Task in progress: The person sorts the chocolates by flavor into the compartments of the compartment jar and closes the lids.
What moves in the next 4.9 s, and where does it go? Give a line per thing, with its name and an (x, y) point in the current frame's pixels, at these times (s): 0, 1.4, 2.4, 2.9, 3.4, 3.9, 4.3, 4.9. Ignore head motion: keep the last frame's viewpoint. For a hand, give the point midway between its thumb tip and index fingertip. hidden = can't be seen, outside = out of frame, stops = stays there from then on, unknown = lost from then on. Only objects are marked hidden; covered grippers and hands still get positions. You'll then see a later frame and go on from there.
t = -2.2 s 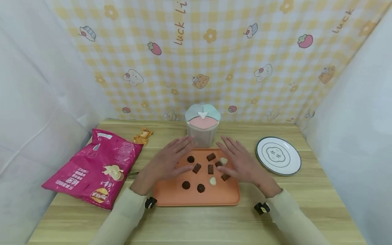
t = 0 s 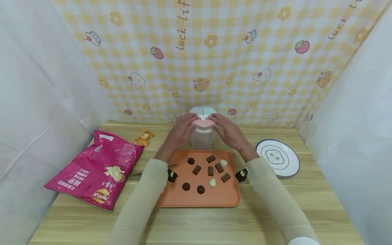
pink flip lid of the compartment jar: (203, 123) (203, 115) stops
metal tongs: (161, 171) (161, 171) (161, 171) (161, 171) (161, 170) (160, 170) (156, 175) (166, 185)
left hand: (195, 121) (193, 113) (174, 148) (162, 171) (161, 172) (160, 175) (155, 179) (167, 189)
right hand: (208, 122) (211, 113) stops

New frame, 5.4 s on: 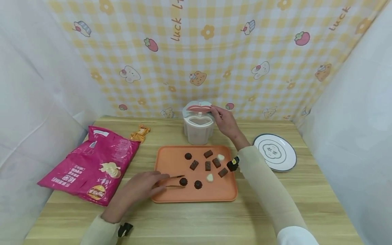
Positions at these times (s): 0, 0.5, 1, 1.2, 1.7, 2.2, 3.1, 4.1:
metal tongs: (163, 182) (164, 181) (164, 180) (165, 176) (173, 148) (181, 126) (184, 126) (179, 153)
round dark chocolate: (183, 182) (183, 181) (183, 180) (185, 176) (193, 144) (199, 119) (199, 141) (199, 141)
left hand: (165, 186) (165, 185) (165, 183) (165, 178) (173, 151) (180, 126) (183, 126) (182, 155)

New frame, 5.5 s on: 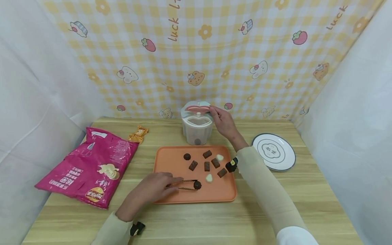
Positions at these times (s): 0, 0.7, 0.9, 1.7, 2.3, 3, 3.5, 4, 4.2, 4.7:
metal tongs: (176, 184) (176, 184) (176, 184) (174, 175) (166, 175) (166, 175) (173, 163) (182, 138) (185, 129) (186, 125)
round dark chocolate: (197, 185) (197, 185) (197, 185) (192, 176) (180, 175) (180, 174) (186, 161) (193, 133) (196, 124) (197, 119)
left hand: (178, 187) (179, 186) (179, 186) (175, 178) (168, 178) (166, 178) (173, 166) (181, 139) (184, 129) (187, 124)

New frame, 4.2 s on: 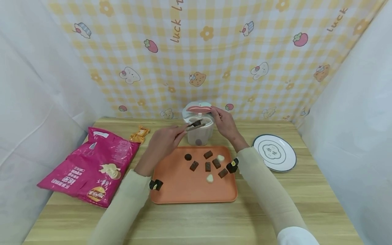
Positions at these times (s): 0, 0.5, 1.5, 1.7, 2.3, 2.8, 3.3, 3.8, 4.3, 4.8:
metal tongs: (186, 129) (188, 126) (179, 132) (173, 136) (167, 156) (169, 160) (169, 159) (170, 159) (168, 159) (168, 155)
round dark chocolate: (197, 124) (199, 120) (202, 142) stops
left hand: (185, 130) (188, 124) (179, 133) (172, 138) (168, 158) (170, 162) (169, 161) (170, 161) (167, 160) (164, 158)

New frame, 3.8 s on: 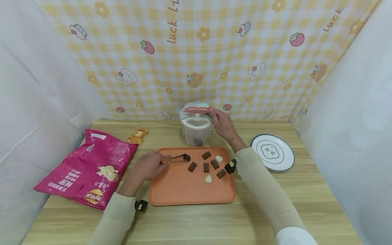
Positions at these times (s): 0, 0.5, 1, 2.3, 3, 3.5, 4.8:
metal tongs: (168, 161) (166, 160) (165, 156) (175, 127) (175, 127) (175, 128) (160, 165)
round dark chocolate: (186, 158) (185, 157) (185, 151) (194, 120) (193, 133) (192, 141) (192, 141)
left hand: (168, 162) (165, 162) (162, 159) (173, 128) (173, 128) (173, 128) (158, 167)

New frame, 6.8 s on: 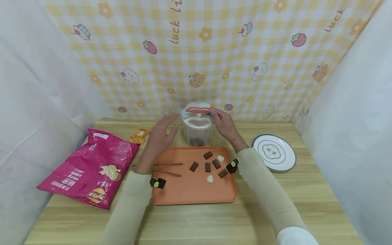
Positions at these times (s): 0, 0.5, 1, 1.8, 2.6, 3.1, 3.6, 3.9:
pink flip lid of the compartment jar: (198, 110) (199, 111) (199, 113) (198, 121) stops
left hand: (175, 120) (185, 103) (187, 109) (190, 117) stops

